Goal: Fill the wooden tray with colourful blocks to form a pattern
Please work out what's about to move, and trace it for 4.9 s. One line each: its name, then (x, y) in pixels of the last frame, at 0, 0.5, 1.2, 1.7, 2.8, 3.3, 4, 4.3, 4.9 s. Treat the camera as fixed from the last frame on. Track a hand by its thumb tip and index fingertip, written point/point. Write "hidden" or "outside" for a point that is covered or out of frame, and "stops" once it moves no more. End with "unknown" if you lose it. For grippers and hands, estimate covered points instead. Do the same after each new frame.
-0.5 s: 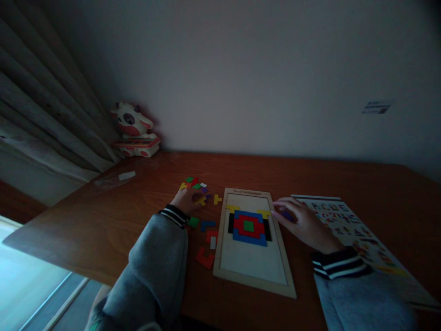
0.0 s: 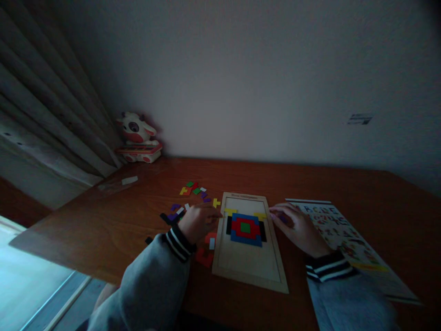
yellow T-shaped block: (212, 219) (228, 241) (231, 242) (233, 243) (229, 241) stops
left hand: (212, 219)/(221, 217) (219, 246)/(231, 243) (219, 258)/(236, 250) (221, 257)/(236, 248) (191, 226)/(199, 219) (204, 229)/(211, 225) (213, 220)/(217, 220) (215, 220)/(218, 221) (216, 226)/(220, 225)
right hand: (274, 216)/(270, 211) (274, 221)/(269, 216) (270, 225)/(265, 221) (265, 230)/(262, 223) (260, 245)/(257, 219) (264, 234)/(263, 217) (278, 223)/(274, 217) (278, 226)/(274, 224) (300, 231)/(297, 221)

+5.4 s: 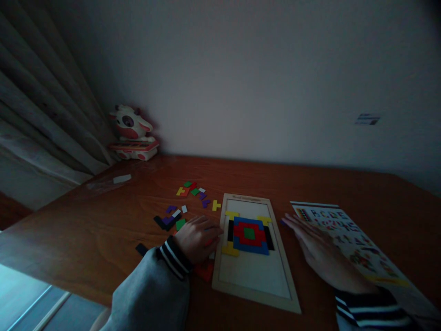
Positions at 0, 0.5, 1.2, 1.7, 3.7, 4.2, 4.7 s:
yellow T-shaped block: (230, 249) (230, 249) (231, 250) (232, 258) (232, 251) stops
black bar block: (230, 230) (230, 230) (230, 230) (230, 231) hidden hidden (305, 252)
black bar block: (269, 238) (269, 238) (269, 238) (269, 238) (269, 238) (271, 243) (300, 233)
left hand: (218, 236)/(223, 233) (217, 238)/(222, 235) (226, 256)/(227, 252) (229, 269)/(224, 269) unknown
right hand: (302, 239)/(283, 220) (294, 231)/(290, 221) (236, 214)/(236, 211) (231, 210)/(235, 207) (282, 264)/(270, 240) (275, 253)/(266, 230) (300, 243)/(297, 223)

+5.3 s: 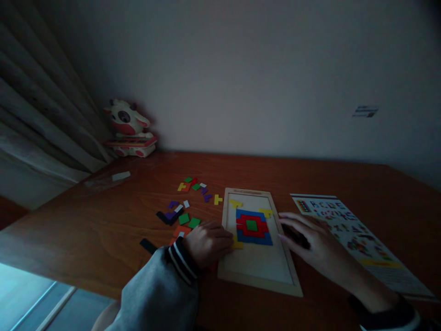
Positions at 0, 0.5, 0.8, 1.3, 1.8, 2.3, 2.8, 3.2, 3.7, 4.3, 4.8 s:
purple block: (207, 198) (207, 198) (207, 198) (207, 198) (207, 198) (207, 198) (206, 200) hidden hidden hidden (204, 209)
left hand: (234, 248)/(233, 244) (230, 243)/(230, 239) (190, 215)/(193, 210) (181, 210)/(184, 206) (188, 207)/(190, 201) (207, 203)/(211, 198) (212, 204)/(215, 196) (213, 209)/(217, 204) (213, 208)/(218, 203) (240, 224)/(244, 218) (237, 246)/(238, 237)
right hand: (281, 237)/(275, 222) (273, 249)/(265, 236) (279, 245)/(273, 235) (279, 245)/(273, 236) (278, 244)/(272, 236) (278, 243)/(272, 235) (280, 242)/(273, 235) (280, 243)/(273, 235) (281, 242)/(274, 236) (273, 246)/(266, 236) (277, 246)/(269, 238)

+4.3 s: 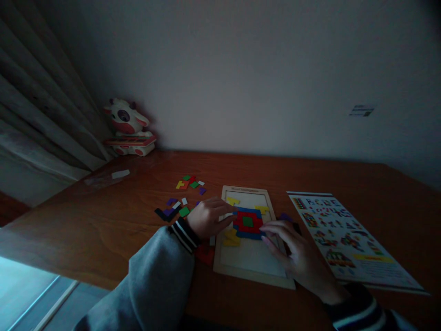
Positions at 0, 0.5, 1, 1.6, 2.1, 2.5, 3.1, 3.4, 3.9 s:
yellow T-shaped block: hidden hidden (253, 250) (271, 243) stops
left hand: (236, 220)/(240, 214) (233, 241)/(234, 232) (247, 255)/(249, 248) (240, 254)/(242, 228) (236, 247)/(237, 217) (235, 245)/(234, 221) (237, 240)/(236, 213) (236, 226)/(234, 203) (235, 226)/(233, 208)
right hand: (268, 241)/(262, 231) (272, 241)/(264, 234) (260, 257)/(258, 240) (277, 245)/(270, 237) (270, 243)/(270, 233) (269, 243)/(269, 235) (271, 243)/(269, 229) (271, 222)/(265, 209) (271, 224)/(264, 212)

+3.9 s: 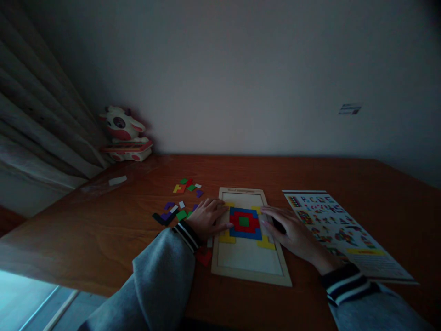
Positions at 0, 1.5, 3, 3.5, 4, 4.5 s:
purple Z-shaped block: hidden hidden (282, 218) (283, 210) (276, 211) (271, 223)
left hand: (232, 227)/(229, 209) (228, 248)/(229, 228) (219, 213)/(223, 206) (171, 203)/(175, 201) (171, 205)/(173, 202) (169, 209)/(175, 205)
right hand: (267, 224)/(260, 212) (269, 250)/(268, 240) (281, 219)/(285, 217) (286, 216)/(284, 208) (279, 219)/(277, 210) (273, 228)/(271, 222)

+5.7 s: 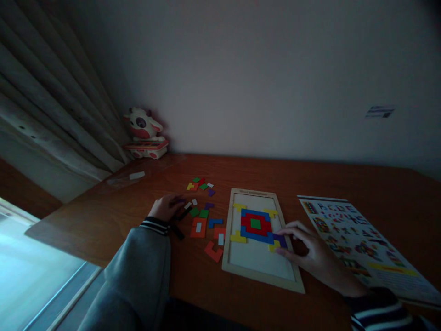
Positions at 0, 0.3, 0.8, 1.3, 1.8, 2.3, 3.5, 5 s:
purple Z-shaped block: (179, 200) (184, 198) (231, 213) (232, 228) stops
purple Z-shaped block: (179, 210) (179, 210) (179, 210) (179, 210) (179, 210) (179, 210) (179, 210) (233, 211)
left hand: (184, 202)/(184, 198) (192, 199)/(192, 195) (231, 213)/(232, 212) (237, 223)/(233, 223) (240, 244)/(239, 235) (239, 243)/(241, 234) (173, 208)/(176, 208) (236, 213)/(240, 212)
right hand: (280, 249)/(277, 236) (281, 244)/(278, 235) (285, 237)/(281, 232) stops

